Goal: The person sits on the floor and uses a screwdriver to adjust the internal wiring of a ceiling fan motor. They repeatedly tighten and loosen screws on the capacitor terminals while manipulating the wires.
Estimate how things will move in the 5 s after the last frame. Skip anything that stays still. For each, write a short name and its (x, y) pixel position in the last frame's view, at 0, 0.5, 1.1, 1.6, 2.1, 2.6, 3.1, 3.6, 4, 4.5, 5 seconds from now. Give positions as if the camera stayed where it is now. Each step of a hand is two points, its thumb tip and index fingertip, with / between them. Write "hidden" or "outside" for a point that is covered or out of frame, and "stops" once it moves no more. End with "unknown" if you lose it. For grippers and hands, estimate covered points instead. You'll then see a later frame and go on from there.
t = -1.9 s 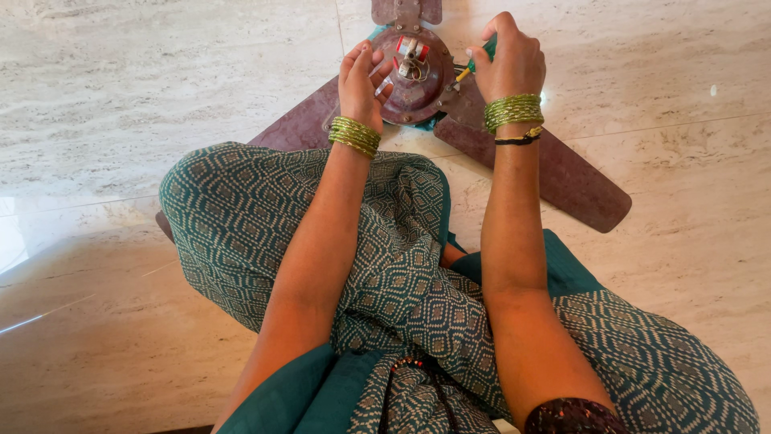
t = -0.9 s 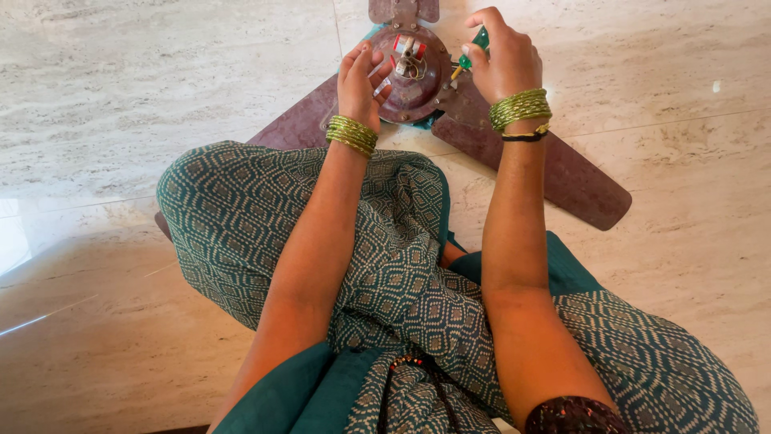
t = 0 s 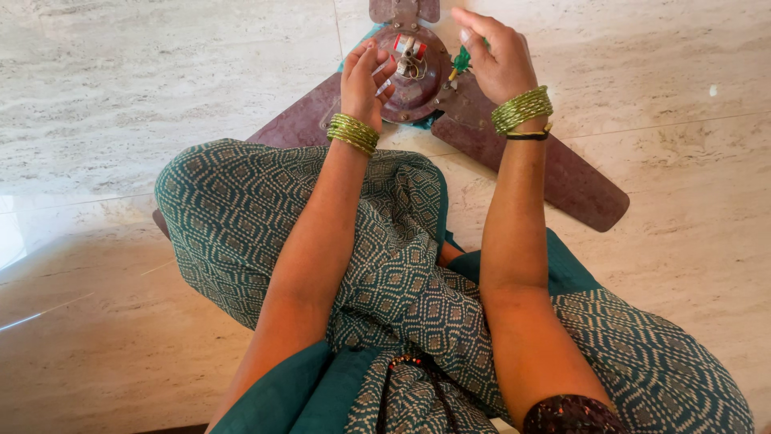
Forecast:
left hand: (371, 46)/(374, 45) (375, 47)/(378, 45) (374, 45)/(377, 44) (377, 56)/(378, 54) (397, 63)/(397, 59) (396, 63)/(396, 58) (364, 49)/(365, 46) (367, 49)/(369, 47) stops
right hand: (468, 30)/(466, 4) (464, 33)/(459, 11) (463, 29)/(460, 11) (463, 35)/(463, 5) (468, 26)/(469, 1) (458, 33)/(464, 2) (457, 47)/(451, 7) (467, 34)/outside (450, 32)/(451, 14) (461, 26)/(466, 4) (474, 23)/outside

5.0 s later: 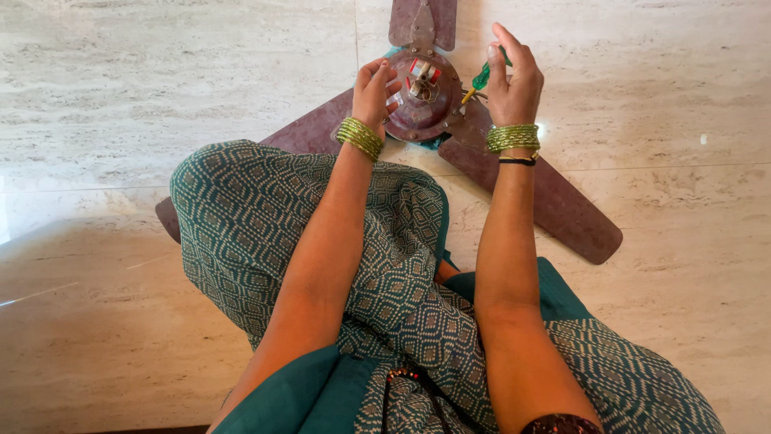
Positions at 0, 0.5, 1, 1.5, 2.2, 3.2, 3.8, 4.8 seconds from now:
green-handled screwdriver: (481, 80) (470, 81) (470, 81) (474, 80) (476, 80) (478, 87) (478, 88) (467, 95)
right hand: (490, 52)/(495, 28) (478, 59)/(473, 37) (478, 59)/(475, 31) (483, 56)/(480, 30) (479, 67)/(484, 34) (486, 74)/(492, 45) (485, 74)/(492, 45) (469, 79)/(465, 37)

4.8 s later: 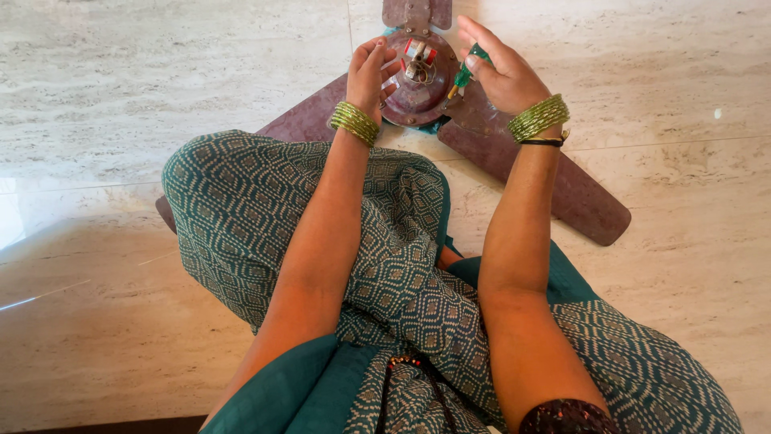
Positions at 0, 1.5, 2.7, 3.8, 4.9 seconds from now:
right hand: (466, 59)/(460, 15) (466, 67)/(461, 25) (472, 45)/(469, 22) (468, 49)/(454, 34) (460, 63)/(446, 43)

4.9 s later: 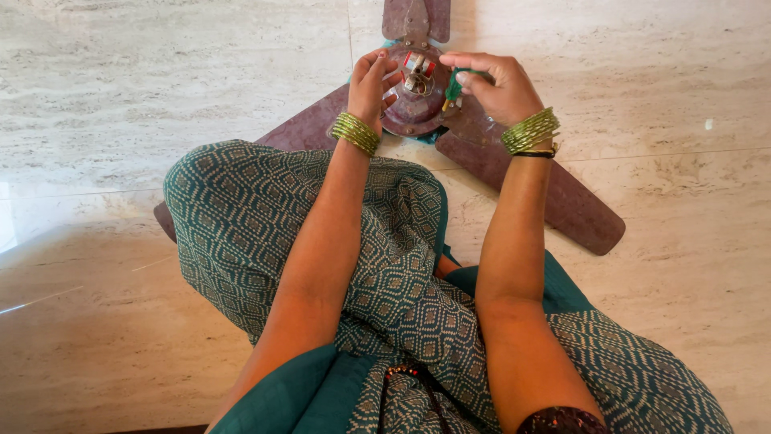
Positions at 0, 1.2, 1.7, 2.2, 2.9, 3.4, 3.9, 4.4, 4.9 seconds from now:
green-handled screwdriver: (454, 89) (469, 87) (467, 85) (467, 90) (465, 83) (459, 84) (461, 82) stops
right hand: (458, 76)/(445, 56) (466, 68)/(477, 45) (468, 61)/(472, 41) (473, 76)/(468, 42) (461, 65)/(467, 27) (463, 51)/(459, 28) (468, 59)/(465, 24) (460, 70)/(466, 30) (461, 63)/(485, 34)

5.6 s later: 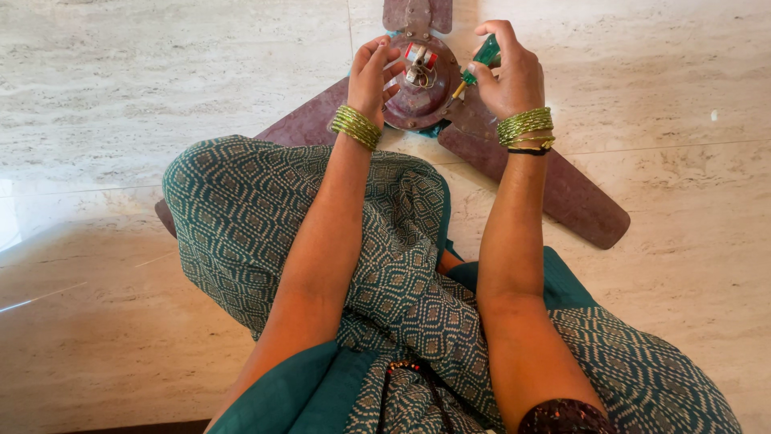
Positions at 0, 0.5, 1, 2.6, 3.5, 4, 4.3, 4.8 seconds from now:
green-handled screwdriver: (471, 75) (467, 78) (464, 80) (455, 86) (456, 90) (458, 84) stops
left hand: (382, 44)/(388, 42) (384, 40)/(390, 38) (386, 38)/(392, 34) outside (416, 204)/(415, 189) (481, 261)/(490, 252) (455, 247)/(457, 227) (481, 272)/(494, 262)
right hand: (471, 63)/(483, 32) (464, 67)/(474, 37) (465, 67)/(465, 32) (452, 70)/(452, 46) (451, 71)/(449, 57) (454, 65)/(452, 51) (453, 67)/(451, 53) (458, 61)/(453, 45)

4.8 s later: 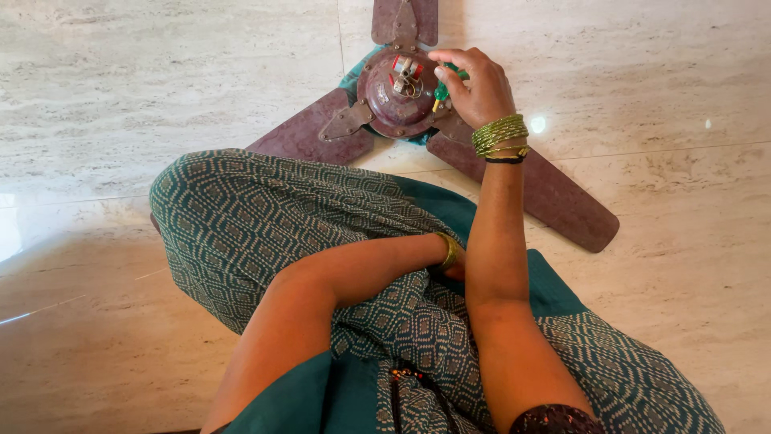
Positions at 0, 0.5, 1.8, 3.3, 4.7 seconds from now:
green-handled screwdriver: (442, 90) (444, 88) (440, 81) (432, 84) (470, 65)
left hand: (468, 275)/(480, 265) (454, 215)/(456, 194) (451, 262)/(457, 252) (399, 192)/(392, 185) (401, 125)/(393, 108)
right hand: (439, 68)/(433, 53) (445, 68)/(441, 53) (445, 69)/(441, 32) (434, 64)/(426, 42) (467, 67)/(472, 50)

